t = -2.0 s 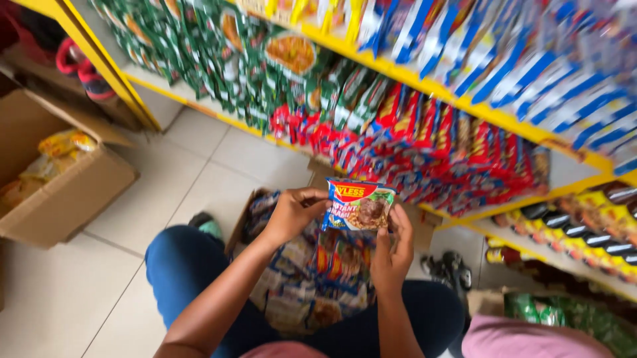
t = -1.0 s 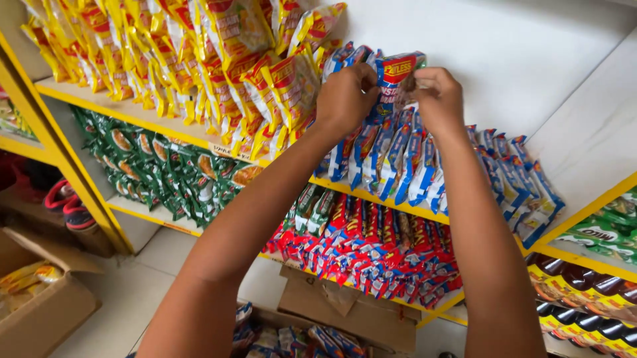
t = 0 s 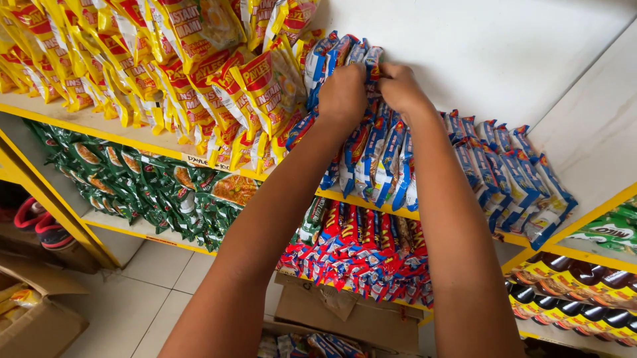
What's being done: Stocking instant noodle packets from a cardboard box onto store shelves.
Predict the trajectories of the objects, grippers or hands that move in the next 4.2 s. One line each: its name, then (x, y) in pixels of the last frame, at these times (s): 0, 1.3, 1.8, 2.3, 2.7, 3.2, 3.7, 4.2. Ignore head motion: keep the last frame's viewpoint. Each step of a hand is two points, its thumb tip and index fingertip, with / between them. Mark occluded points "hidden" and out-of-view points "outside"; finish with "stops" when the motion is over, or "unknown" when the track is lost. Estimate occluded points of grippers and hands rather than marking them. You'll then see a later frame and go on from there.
blue Payless instant noodle packet: (372, 70) (314, 112) stops
left hand: (357, 81)/(360, 81) (364, 121)/(358, 116) (309, 311)/(310, 299) outside outside outside outside outside
right hand: (379, 81)/(369, 71) (397, 128)/(389, 104) (338, 325)/(337, 306) outside outside outside outside outside

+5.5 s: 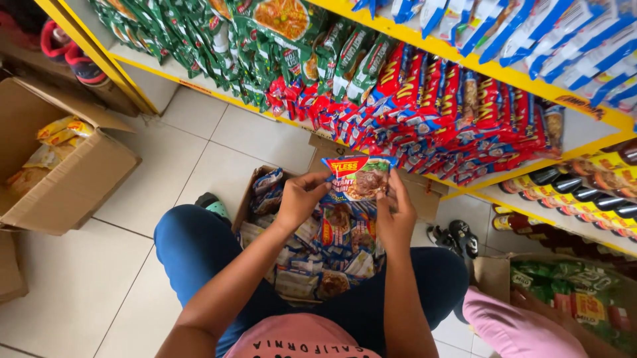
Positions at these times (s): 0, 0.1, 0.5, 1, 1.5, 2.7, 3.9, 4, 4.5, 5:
blue Payless instant noodle packet: (358, 179) (364, 168) (425, 112) outside outside outside hidden hidden hidden hidden
left hand: (328, 186)/(329, 176) (331, 176)/(332, 165) (368, 120)/(370, 105) outside outside outside (344, 165)/(343, 157) (331, 187)/(330, 182) (326, 249)/(326, 249) (327, 262)/(327, 255)
right hand: (380, 193)/(393, 170) (386, 186)/(401, 162) (447, 136)/(480, 98) outside outside outside (364, 172)/(362, 158) (350, 191)/(348, 178) (341, 220)/(338, 211) (332, 225)/(333, 207)

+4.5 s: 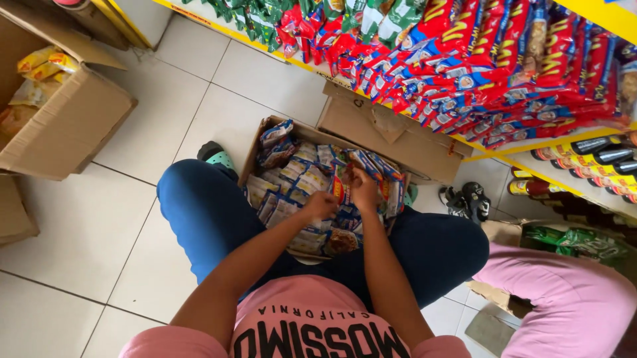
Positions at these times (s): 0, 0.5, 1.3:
blue Payless instant noodle packet: (344, 186) (341, 189) (332, 193)
left hand: (338, 206)/(338, 207) (338, 219)/(338, 212) (322, 202)/(318, 195)
right hand: (355, 178)/(353, 168) (346, 183)/(348, 164) (345, 192)/(352, 194)

